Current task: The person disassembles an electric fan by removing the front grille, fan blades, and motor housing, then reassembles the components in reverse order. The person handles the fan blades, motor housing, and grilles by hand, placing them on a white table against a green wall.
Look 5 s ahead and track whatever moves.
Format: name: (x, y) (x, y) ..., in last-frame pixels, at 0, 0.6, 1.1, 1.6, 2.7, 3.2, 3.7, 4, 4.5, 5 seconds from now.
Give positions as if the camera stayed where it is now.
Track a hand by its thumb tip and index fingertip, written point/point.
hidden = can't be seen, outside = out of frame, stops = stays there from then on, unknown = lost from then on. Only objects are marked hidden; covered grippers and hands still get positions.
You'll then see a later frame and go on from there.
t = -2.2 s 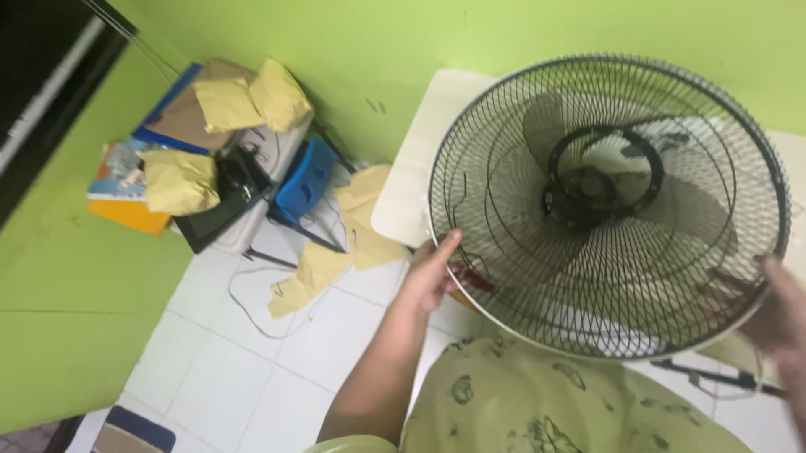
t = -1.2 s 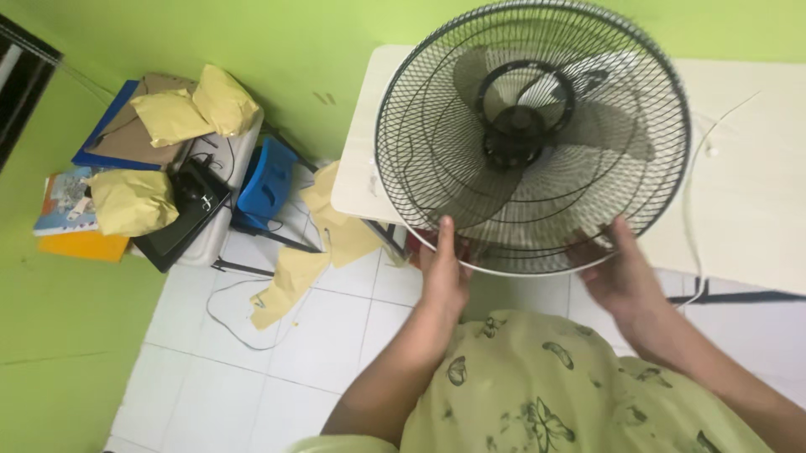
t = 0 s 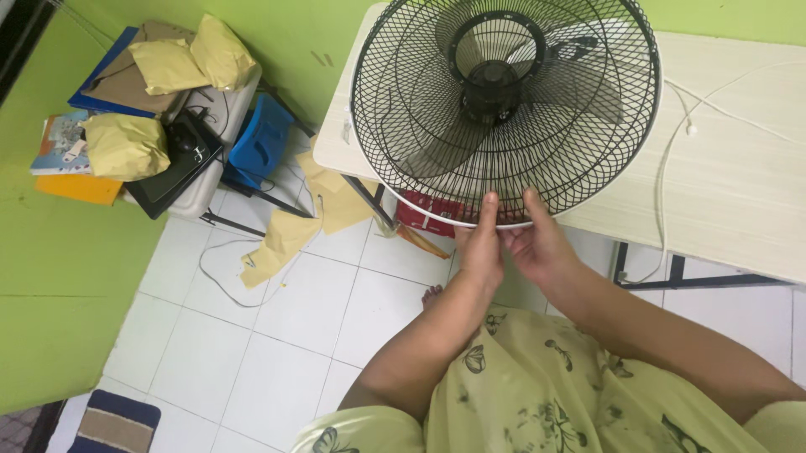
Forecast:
electric fan with black wire grille: (504, 91) (505, 88) (502, 86) (491, 91) (504, 113) (492, 95) (503, 95) (502, 107) (487, 99) (495, 89)
left hand: (491, 197)/(480, 193) (445, 185)/(443, 188) (445, 188)/(439, 185) (350, 116)/(373, 134) (280, 77)/(320, 96) (270, 75)/(326, 83) (252, 85)/(305, 82) (291, 89)/(317, 84) (334, 81)/(324, 98) (349, 80)/(372, 104)
right hand: (529, 194)/(517, 197) (608, 145)/(580, 150) (602, 151)/(579, 159) (636, 59)/(622, 76) (651, 84)/(629, 108) (644, 80)/(620, 97) (678, 37)/(645, 59) (651, 14)/(635, 23) (647, 32)/(661, 33) (648, 45)/(622, 74)

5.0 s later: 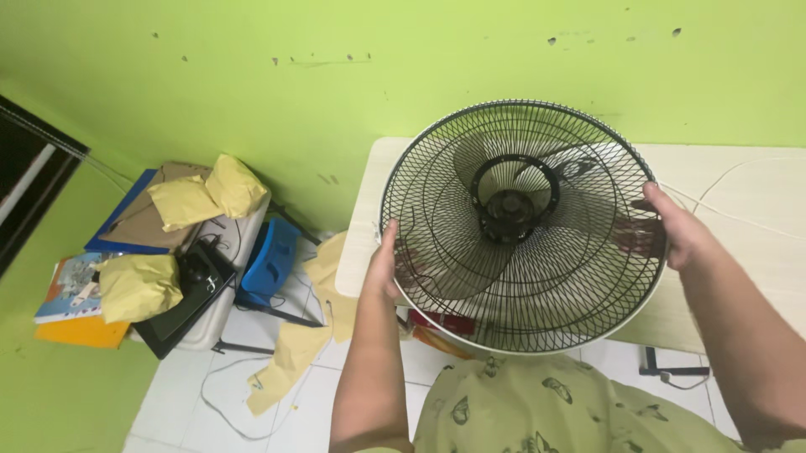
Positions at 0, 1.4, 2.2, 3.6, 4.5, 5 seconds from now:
electric fan with black wire grille: (520, 221) (566, 147) (559, 158) (544, 180) (517, 205) (510, 205)
left hand: (392, 222)/(406, 236) (354, 182)/(399, 163) (356, 189)/(401, 173) (365, 196)/(398, 186) (364, 238)/(399, 237) (372, 254)/(401, 252)
right hand: (650, 185)/(628, 203) outside/(724, 168) (799, 194)/(714, 171) (756, 171)/(684, 173) (653, 135)/(635, 157) (620, 122)/(616, 140)

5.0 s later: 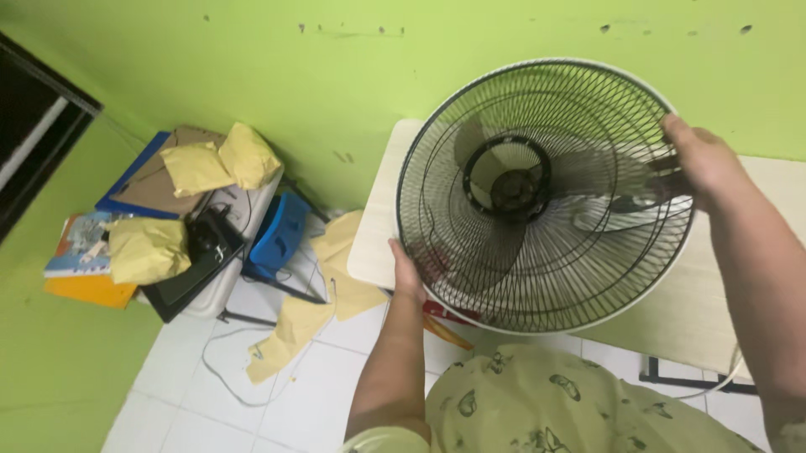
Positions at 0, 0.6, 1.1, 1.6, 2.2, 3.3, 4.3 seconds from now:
electric fan with black wire grille: (539, 196) (540, 190) (544, 187) (556, 191) (554, 199) (539, 195) (541, 191)
left hand: (389, 236)/(417, 237) (398, 241)/(421, 238) (398, 220)/(408, 226) (402, 217)/(406, 226) (408, 253)/(406, 260) (392, 242)/(408, 256) (402, 243)/(419, 239)
right hand: (671, 117)/(660, 136) (670, 120)/(685, 122) (678, 121)/(688, 122) (700, 130)/(694, 131) (709, 142)/(702, 156) (699, 149)/(687, 165) (705, 156)/(689, 182)

